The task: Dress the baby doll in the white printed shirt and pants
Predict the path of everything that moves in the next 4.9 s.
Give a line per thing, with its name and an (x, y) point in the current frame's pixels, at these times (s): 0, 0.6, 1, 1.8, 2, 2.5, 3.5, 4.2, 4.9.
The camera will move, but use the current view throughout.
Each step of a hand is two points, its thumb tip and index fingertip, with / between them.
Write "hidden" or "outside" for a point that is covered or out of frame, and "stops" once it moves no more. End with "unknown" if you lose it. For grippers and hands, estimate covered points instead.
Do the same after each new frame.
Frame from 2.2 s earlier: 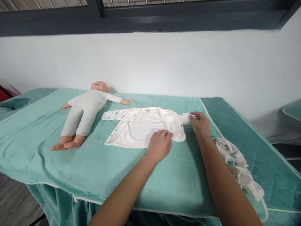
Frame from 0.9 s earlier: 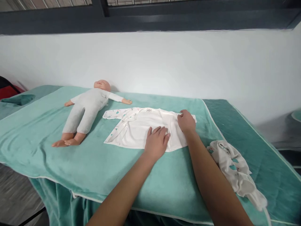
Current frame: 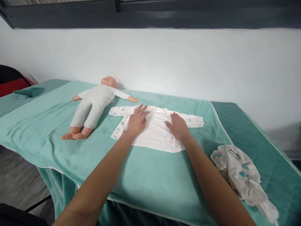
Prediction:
left hand: (143, 118)/(149, 112) (142, 118)/(147, 114) (135, 117)/(138, 106) (142, 119)/(144, 115) (144, 120)/(143, 115) (145, 122)/(145, 116) (142, 136)/(138, 143) (142, 134)/(138, 142) (103, 115)/(106, 108)
right hand: (166, 121)/(170, 114) (159, 122)/(158, 115) (141, 112)/(139, 114) (146, 115)/(146, 110) (149, 117)/(155, 111) (155, 121)/(164, 115) (181, 152)/(174, 143) (170, 127)/(172, 118) (120, 94)/(124, 91)

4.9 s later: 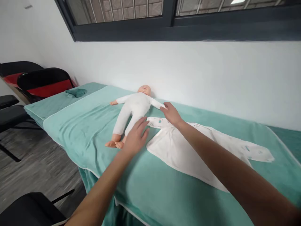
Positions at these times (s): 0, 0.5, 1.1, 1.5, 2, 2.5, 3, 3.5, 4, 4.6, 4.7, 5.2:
baby doll: (135, 109) (136, 109) (188, 133) (207, 149) (204, 150) (207, 150) (208, 154) (204, 153) (204, 152) (206, 153) (205, 150) (202, 147)
white printed baby shirt: (195, 149) (195, 149) (195, 149) (195, 149) (195, 149) (174, 148) (171, 147) (172, 146) (173, 147) (176, 148) (178, 147) (178, 145)
left hand: (147, 129)/(149, 121) (127, 111)/(129, 108) (191, 139)/(183, 126) (219, 159)/(203, 143) (189, 147)/(190, 143) (172, 130)/(172, 123) (167, 126)/(166, 122) (169, 124)/(167, 124) (173, 124)/(169, 125) (177, 126)/(175, 129) (176, 125)/(175, 128) (174, 122)/(174, 126)
right hand: (161, 106)/(162, 103) (141, 91)/(145, 95) (197, 100)/(204, 97) (219, 117)/(226, 111) (181, 123)/(179, 118) (180, 120)/(177, 116) (178, 125)/(183, 126) (176, 127)/(180, 124) (174, 126)/(178, 121) (198, 125)/(196, 120) (222, 128)/(223, 122) (231, 134)/(230, 132)

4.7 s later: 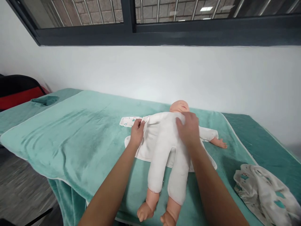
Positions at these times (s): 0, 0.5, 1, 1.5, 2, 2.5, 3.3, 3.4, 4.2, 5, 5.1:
baby doll: (170, 139) (171, 137) (161, 137) (161, 141) (162, 141) (158, 142) (156, 144) (156, 144) (157, 145) (153, 148) (153, 148)
white printed baby shirt: (150, 141) (150, 139) (176, 147) (175, 144) (181, 147) (182, 149) (177, 143) (177, 143) (176, 140) (157, 132) (157, 132)
left hand: (143, 121)/(144, 124) (142, 118)/(143, 122) (152, 108)/(152, 111) (164, 125)/(163, 127) (166, 116)/(169, 114) (192, 129)/(194, 125) (178, 121)/(182, 120) (176, 120)/(180, 120) (181, 122)/(181, 118) (151, 118)/(152, 118) (148, 125)/(149, 121)
right hand: (178, 118)/(180, 113) (187, 122)/(190, 121) (175, 125)/(177, 118) (173, 126)/(173, 121) (197, 124)/(198, 123) (222, 122)/(214, 121) (198, 126)/(200, 128) unknown

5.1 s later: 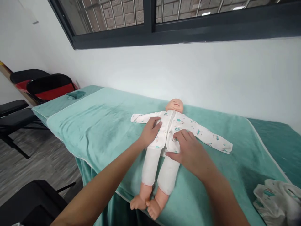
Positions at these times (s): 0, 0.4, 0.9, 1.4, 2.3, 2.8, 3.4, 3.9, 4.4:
baby doll: (163, 143) (163, 143) (163, 143) (163, 143) (163, 143) (163, 143) (172, 138) (179, 133) (178, 134)
white printed baby shirt: (169, 129) (168, 130) (168, 131) (166, 132) (165, 135) (169, 135) (185, 133) (197, 129) (188, 132)
left hand: (160, 122)/(161, 119) (149, 129)/(151, 127) (138, 122)/(136, 116) (136, 123)/(133, 116) (144, 150)/(146, 153) (140, 152)/(142, 148) (165, 126)/(165, 123) (164, 123)/(165, 124) (146, 119)/(139, 114)
right hand: (170, 148)/(174, 142) (175, 137)/(174, 141) (181, 160)/(183, 157) (183, 159)/(187, 154) (187, 165)/(188, 162) (190, 172)/(189, 164) (192, 133)/(190, 131) (196, 138)/(195, 132) (210, 137)/(207, 135)

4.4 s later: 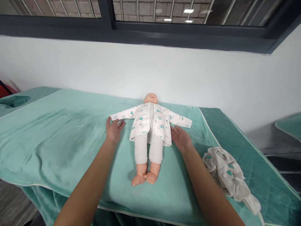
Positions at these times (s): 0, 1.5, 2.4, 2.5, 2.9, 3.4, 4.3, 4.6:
white printed baby pants: (228, 174) (224, 165) (131, 202) (129, 195) (128, 183) (103, 205) (114, 204) (131, 186)
left hand: (118, 119)/(110, 115) (127, 137)/(129, 133) (130, 148)/(135, 135) (127, 146)/(134, 141) (123, 134)/(126, 122) (116, 144)/(124, 135) (131, 149)/(141, 137) (132, 178)/(144, 153)
right hand: (174, 126)/(172, 124) (222, 176)/(218, 166) (142, 169)/(141, 147) (144, 166)/(144, 149) (146, 115)/(168, 134) (119, 160)/(128, 151) (124, 164)/(128, 151) (143, 131)/(139, 127)

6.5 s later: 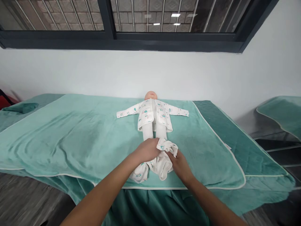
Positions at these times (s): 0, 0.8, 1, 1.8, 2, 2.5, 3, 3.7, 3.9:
white printed baby pants: (156, 161) (160, 158) (155, 153) (152, 141) (151, 140) (152, 142) (150, 140) (152, 138) (153, 136)
left hand: (162, 148)/(163, 149) (172, 147)/(173, 143) (163, 142)/(164, 137) (154, 124)/(152, 120) (150, 123)/(149, 120) (153, 129)/(153, 128) (152, 121)/(152, 123) (152, 126)/(151, 125) (155, 134)/(154, 130)
right hand: (166, 148)/(164, 145) (170, 144)/(167, 141) (167, 142)/(168, 140) (166, 125)/(166, 123) (162, 127)/(161, 122) (155, 124)/(160, 125) (149, 129)/(149, 130) (151, 127)/(151, 126) (154, 123)/(157, 125)

